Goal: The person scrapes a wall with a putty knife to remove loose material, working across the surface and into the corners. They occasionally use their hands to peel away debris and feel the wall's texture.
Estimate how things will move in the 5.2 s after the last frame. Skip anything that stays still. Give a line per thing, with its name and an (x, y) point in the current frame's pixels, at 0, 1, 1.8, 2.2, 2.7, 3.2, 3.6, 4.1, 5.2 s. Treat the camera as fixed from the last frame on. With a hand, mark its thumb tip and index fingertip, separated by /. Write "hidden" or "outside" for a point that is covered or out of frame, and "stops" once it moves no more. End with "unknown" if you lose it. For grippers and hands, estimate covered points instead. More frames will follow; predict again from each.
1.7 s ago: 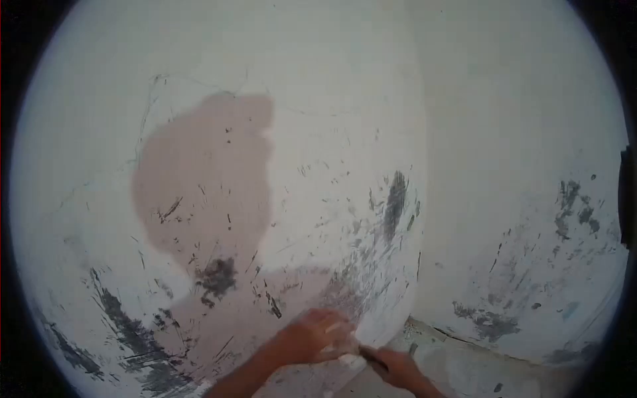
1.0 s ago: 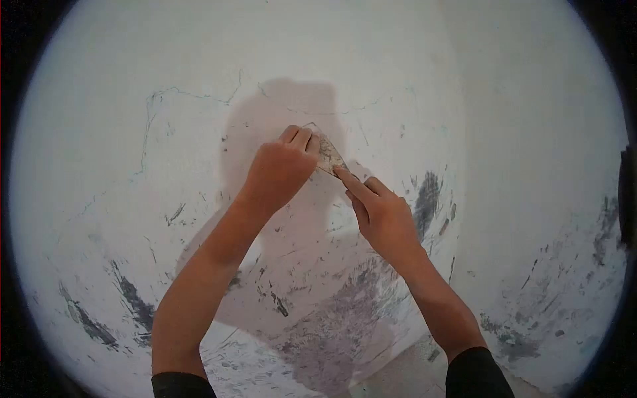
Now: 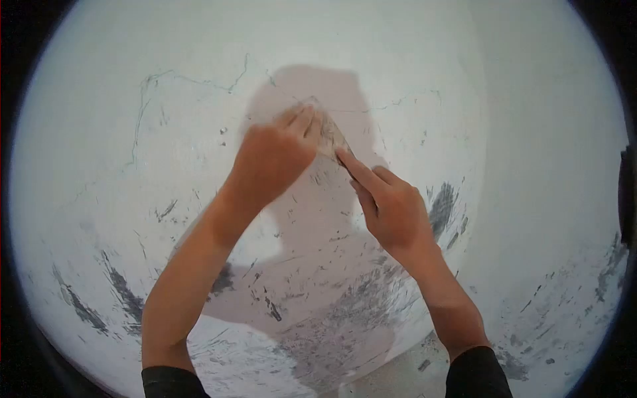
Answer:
metal putty knife with black handle: (338, 151) (333, 160) (324, 155) (323, 147) (329, 157) (330, 153) (359, 283) (456, 359) (447, 292)
left hand: (302, 134)/(314, 114) (293, 142)/(307, 121) (285, 140)/(304, 116) (284, 136)/(300, 114) (285, 130)/(302, 110) (283, 136)/(299, 109) (333, 301)/(341, 283) outside/(340, 396) (437, 295)/(435, 284)
right hand: (358, 187)/(345, 154) (353, 192)/(339, 155) (348, 192)/(333, 159) (348, 188)/(334, 152) (358, 185)/(341, 147) (355, 194)/(341, 148) (378, 303)/(369, 282) (452, 362)/(452, 354) (451, 313)/(454, 296)

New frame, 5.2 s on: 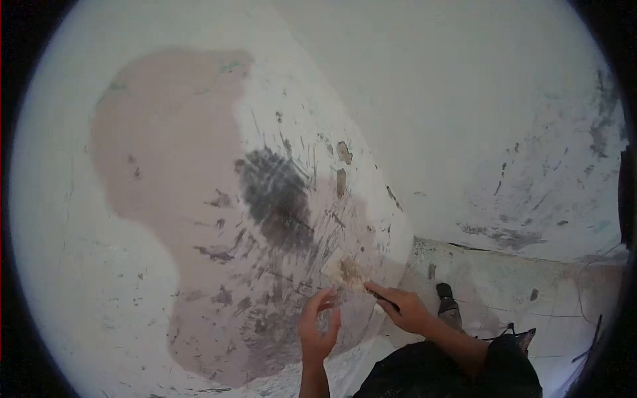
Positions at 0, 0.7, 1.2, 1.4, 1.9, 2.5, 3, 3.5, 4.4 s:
metal putty knife with black handle: (358, 281) (348, 157) (342, 149) (341, 147) (339, 150) (352, 169) (358, 173) (342, 162) (344, 160)
left hand: (337, 306)/(328, 290) (342, 149)/(347, 158) (338, 142)/(339, 150) (337, 142)/(334, 149) (330, 141)/(330, 147) (338, 153)/(332, 155) (361, 196)/(365, 201) (352, 195)/(360, 208) (357, 192)/(366, 202)
right hand: (380, 302)/(371, 282) (369, 189)/(361, 165) (365, 181)/(356, 157) (364, 180)/(355, 155) (363, 183)/(351, 157) (373, 183)/(369, 161) (358, 143)/(347, 151) (343, 134)/(335, 144) (341, 131)/(335, 143)

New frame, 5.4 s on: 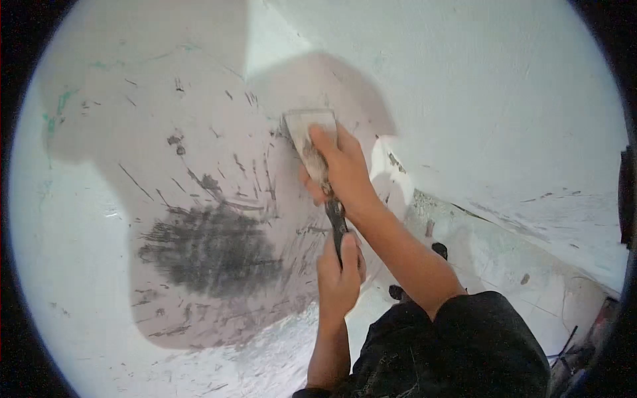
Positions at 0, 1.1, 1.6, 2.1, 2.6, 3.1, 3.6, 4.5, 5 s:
metal putty knife with black handle: (321, 175) (321, 170) (317, 173) (317, 169) (313, 165) (313, 153) (318, 165) (377, 255) (356, 200)
left hand: (344, 234)/(355, 245) (352, 226)/(361, 237) (348, 229)/(358, 240) (349, 228)/(362, 241) (350, 231)/(364, 245) (355, 220)/(365, 231) (356, 230)/(366, 239) (393, 293)/(401, 291) (343, 222)/(348, 207)
right hand: (318, 121)/(309, 140) (313, 120)/(306, 135) (310, 112)/(302, 130) (308, 113)/(301, 133) (303, 114)/(293, 129) (301, 107)/(295, 124) (306, 112)/(298, 131) (377, 282)/(361, 270) (376, 241)/(380, 184)

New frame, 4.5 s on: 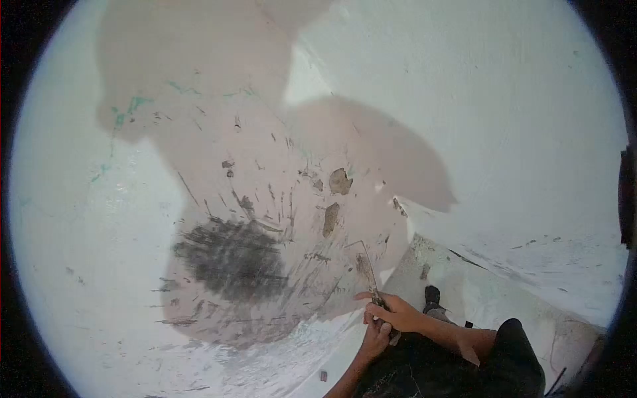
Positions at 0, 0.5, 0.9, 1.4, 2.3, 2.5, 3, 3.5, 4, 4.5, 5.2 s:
metal putty knife with black handle: (371, 285) (360, 235) (344, 206) (343, 199) (345, 203) (341, 217) (341, 208) (339, 210) (343, 207) (345, 203) (348, 198)
left hand: (381, 320)/(389, 320) (347, 251)/(352, 240) (340, 199)/(335, 189) (341, 191)/(331, 180) (335, 188)/(330, 179) (335, 202)/(333, 196) (336, 192)/(329, 187) (335, 186)/(329, 180) (332, 184)/(330, 183) (339, 185)/(332, 176) (342, 170)/(329, 162)
right hand: (369, 307)/(356, 296) (372, 270)/(381, 224) (365, 248)/(359, 215) (370, 235)/(361, 207) (362, 239)/(355, 209) (359, 253)/(353, 223) (357, 241)/(354, 214) (360, 240)/(356, 212) (362, 241)/(356, 212) (367, 236)/(361, 204) (369, 233)/(363, 205)

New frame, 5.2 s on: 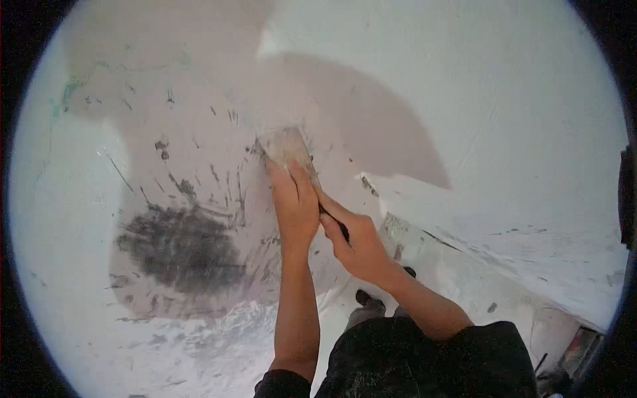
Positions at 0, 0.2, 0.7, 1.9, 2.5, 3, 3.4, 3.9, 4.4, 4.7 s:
metal putty knife with black handle: (303, 179) (305, 184) (304, 157) (323, 180) (311, 176) (313, 162) (312, 161) (312, 163) (318, 157) (319, 158)
left hand: (295, 147)/(283, 139) (299, 160)/(284, 148) (298, 147)/(285, 141) (325, 171)/(307, 166) (310, 168)/(294, 159) (315, 155)/(292, 154) (313, 153)/(288, 146) (315, 147)/(290, 146) (319, 144)/(288, 141) (320, 136)/(295, 134)
right hand: (326, 218)/(320, 186) (329, 221)/(321, 190) (328, 204)/(321, 168) (341, 216)/(337, 188) (339, 216)/(332, 185) (342, 207)/(334, 179) (338, 203)/(332, 173) (338, 201)/(333, 167) (345, 194)/(339, 165) (345, 191)/(339, 161)

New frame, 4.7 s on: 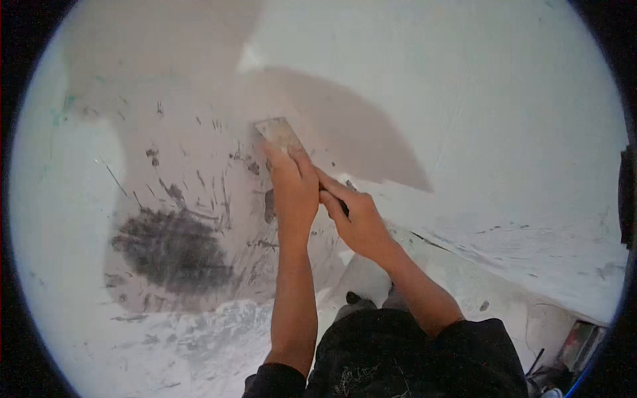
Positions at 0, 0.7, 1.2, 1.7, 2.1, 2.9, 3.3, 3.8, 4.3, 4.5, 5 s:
metal putty knife with black handle: (298, 161) (301, 149) (293, 194) (312, 198) (298, 179) (296, 158) (297, 149) (295, 151) (298, 147) (298, 147) (301, 155)
left hand: (298, 140)/(276, 139) (300, 134)/(284, 132) (303, 282)/(299, 269) (305, 341)/(303, 336) (285, 210)/(289, 199) (295, 142)/(274, 140) (297, 139)/(273, 140) (294, 144)/(270, 144) (295, 138)/(279, 139) (299, 131)/(276, 132) (301, 140)/(283, 141)
right hand: (323, 193)/(317, 163) (324, 187)/(316, 159) (312, 228)/(309, 196) (318, 235)/(331, 197) (318, 212)/(320, 178) (322, 195)/(315, 164) (323, 188)/(317, 159) (317, 194)/(313, 166) (321, 190)/(316, 164) (321, 186)/(318, 159) (321, 192)/(319, 161)

